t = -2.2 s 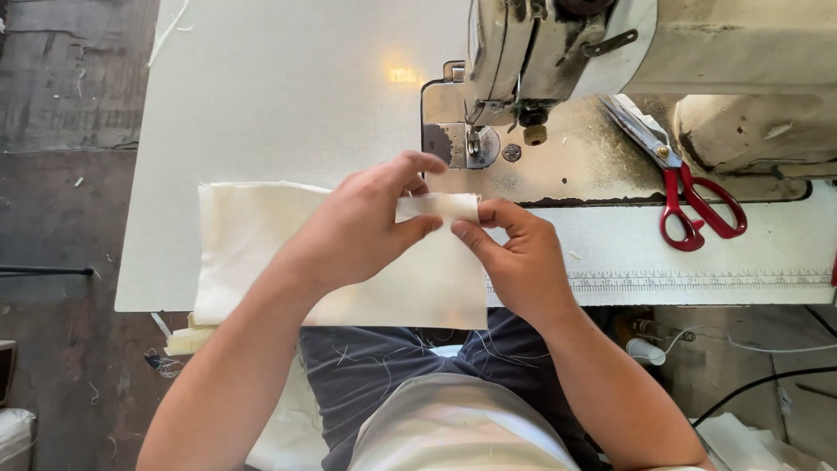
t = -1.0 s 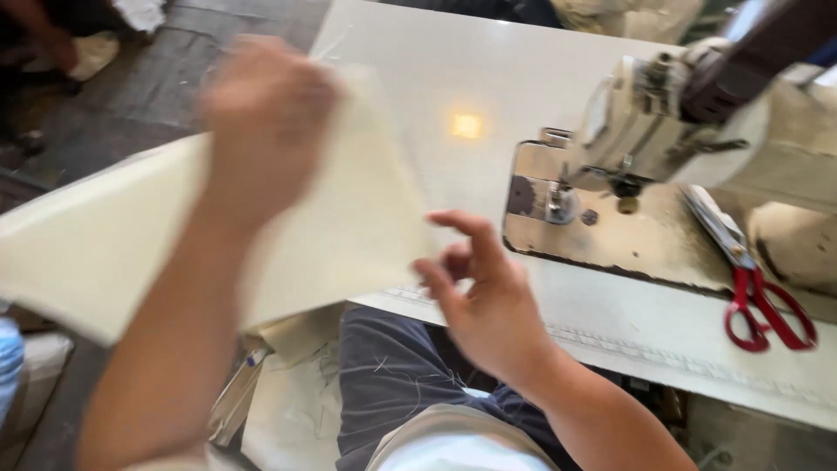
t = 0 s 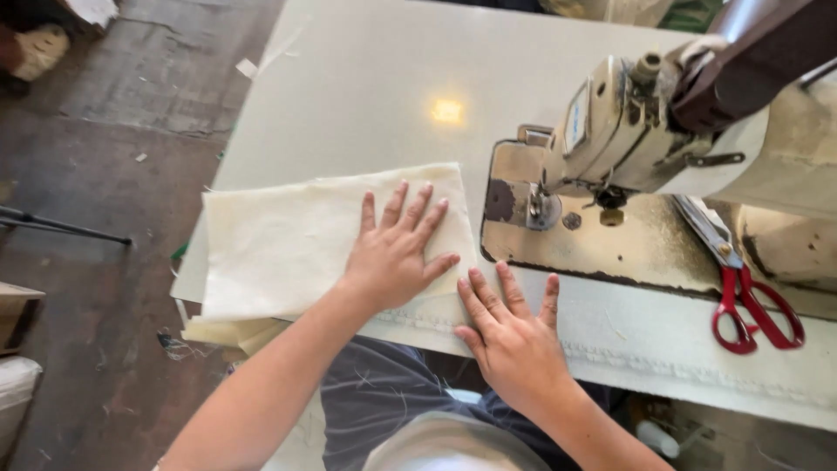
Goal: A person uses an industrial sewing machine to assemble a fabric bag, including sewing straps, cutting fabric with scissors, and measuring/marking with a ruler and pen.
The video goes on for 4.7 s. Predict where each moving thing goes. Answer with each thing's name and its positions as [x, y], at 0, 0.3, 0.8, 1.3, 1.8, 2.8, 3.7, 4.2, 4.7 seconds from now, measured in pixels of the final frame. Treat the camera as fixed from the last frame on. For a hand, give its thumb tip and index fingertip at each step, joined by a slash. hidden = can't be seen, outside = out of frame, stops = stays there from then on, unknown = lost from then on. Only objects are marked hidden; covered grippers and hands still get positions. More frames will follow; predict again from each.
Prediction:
cream fabric bag piece: [337, 243] [339, 242] [329, 139] stops
metal ruler: hidden hidden outside outside outside [442, 283] [433, 300] [435, 295] [434, 303]
red pen: outside outside outside outside outside outside [782, 411] [458, 176] [495, 159]
left hand: [459, 252]/[445, 195] [468, 265]/[451, 195] [474, 278]/[456, 179] [481, 260]/[463, 178] [481, 263]/[458, 177] [452, 231]/[453, 198] [440, 248]/[444, 207] [442, 244]/[440, 198] [439, 242]/[434, 206]
right hand: [457, 329]/[461, 278] [532, 344]/[556, 278] outside outside outside [829, 344]/[822, 347] [798, 422]/[792, 409] [438, 159]/[449, 169] [457, 157]/[462, 150]

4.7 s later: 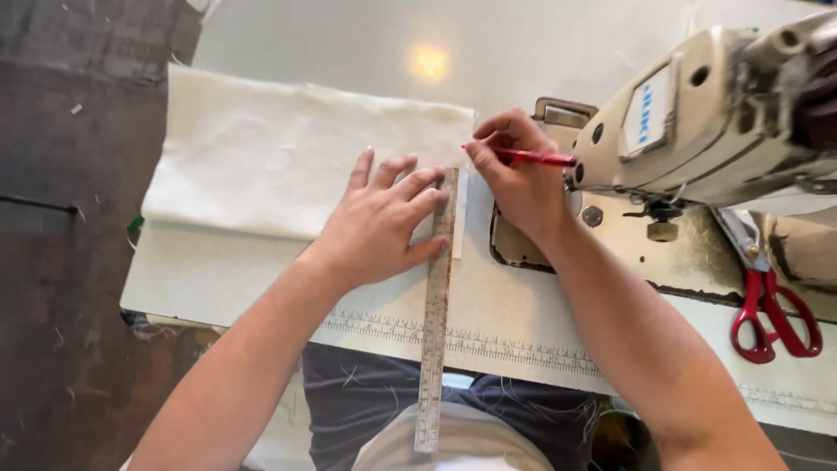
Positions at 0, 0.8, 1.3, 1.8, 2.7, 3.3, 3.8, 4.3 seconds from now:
metal ruler: [437, 309] [446, 261] [448, 259] [447, 254] [445, 258] stops
red pen: [523, 156] [481, 138] [482, 137] [482, 136] [480, 140] [494, 134] [487, 140] [487, 138]
left hand: [443, 243]/[438, 200] [449, 174]/[444, 140] [448, 180]/[444, 143] [446, 173]/[448, 131] [438, 181]/[437, 148] [447, 175]/[446, 146] stops
right hand: [467, 143]/[473, 134] [457, 132]/[451, 102] [456, 137]/[447, 104] [458, 132]/[447, 105] [456, 129]/[439, 107] [479, 121]/[452, 106] [467, 127]/[452, 110] [473, 127]/[453, 108]

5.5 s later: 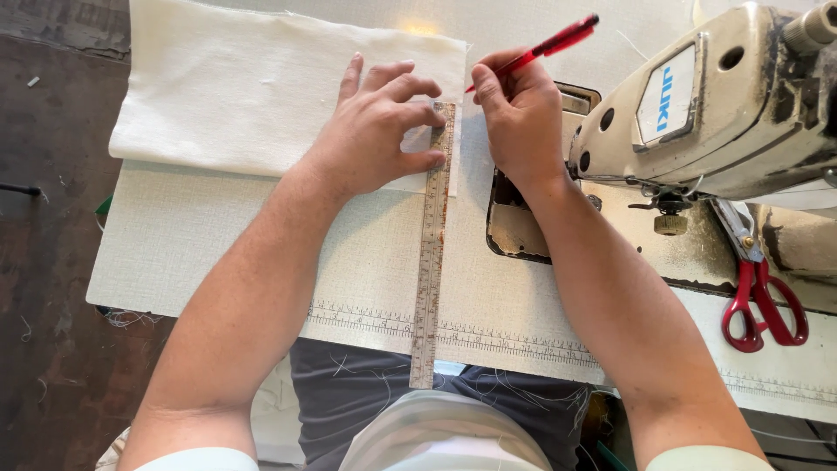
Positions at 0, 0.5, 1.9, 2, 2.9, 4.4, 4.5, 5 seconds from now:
cream fabric bag piece: [290, 97] [290, 97] [290, 97] [290, 97] [290, 97] [287, 127] stops
red pen: [534, 54] [516, 69] [505, 70] [506, 69] [517, 62] [515, 64] stops

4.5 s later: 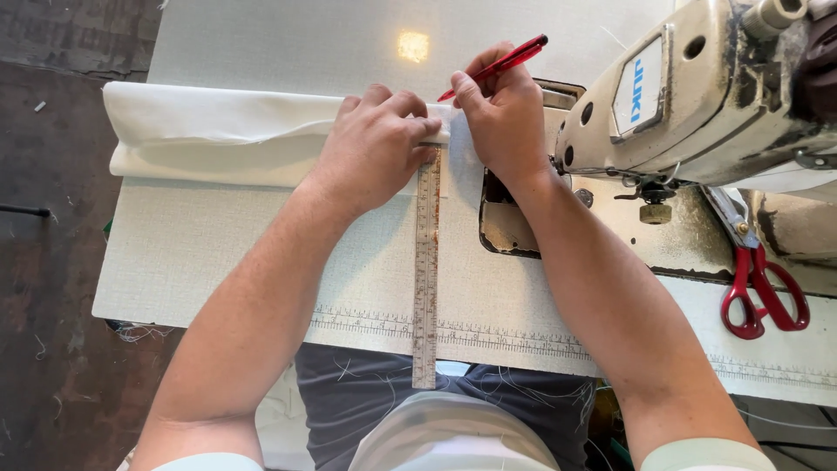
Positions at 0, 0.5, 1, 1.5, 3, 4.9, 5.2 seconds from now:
cream fabric bag piece: [280, 139] [280, 138] [278, 138] [279, 137] [299, 237] hidden outside
left hand: [435, 156]/[438, 125] [433, 155]/[434, 128] [433, 153]/[436, 124] [433, 154]/[433, 127] [411, 161]/[407, 147] unknown
right hand: [459, 75]/[468, 81] [461, 79]/[468, 84] [460, 80]/[466, 86] [465, 81]/[474, 87] outside outside outside

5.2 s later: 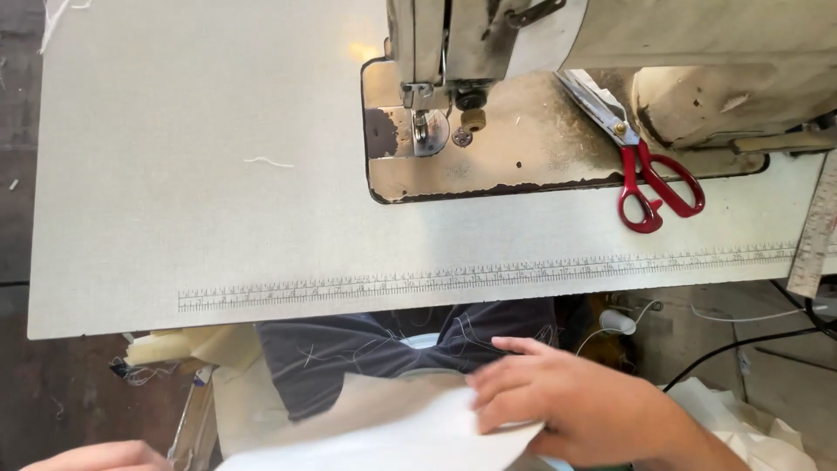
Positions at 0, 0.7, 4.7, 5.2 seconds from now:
cream fabric bag piece: [386, 434] [369, 249] [346, 245] [346, 245]
green strap: hidden hidden outside [357, 430]
left hand: [70, 414]/[106, 425] [324, 284]/[276, 223] outside [322, 468]/[299, 470]
right hand: [509, 445]/[489, 427] [462, 275]/[476, 200] unknown

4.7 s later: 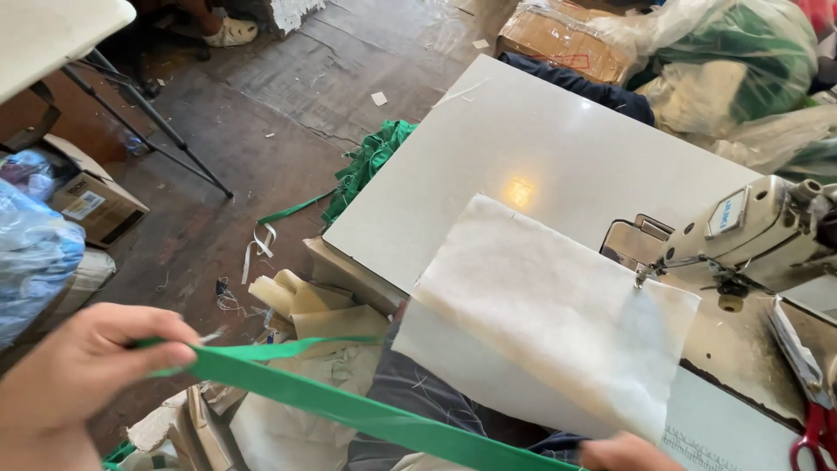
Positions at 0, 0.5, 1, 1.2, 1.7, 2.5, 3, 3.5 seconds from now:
cream fabric bag piece: [547, 321] [547, 321] [547, 321] [547, 321] [547, 321] [547, 321] [547, 321] [539, 302]
green strap: [353, 409] [519, 453] [466, 406] [495, 437] [526, 374] [616, 334] [618, 335] [608, 341]
left hand: [207, 353]/[207, 367] [475, 461]/[453, 449] [405, 345]/[390, 359] [480, 381]/[476, 395] [398, 414]/[388, 383] [633, 269]/[630, 267] [634, 274]/[633, 273] [624, 279]/[623, 275]

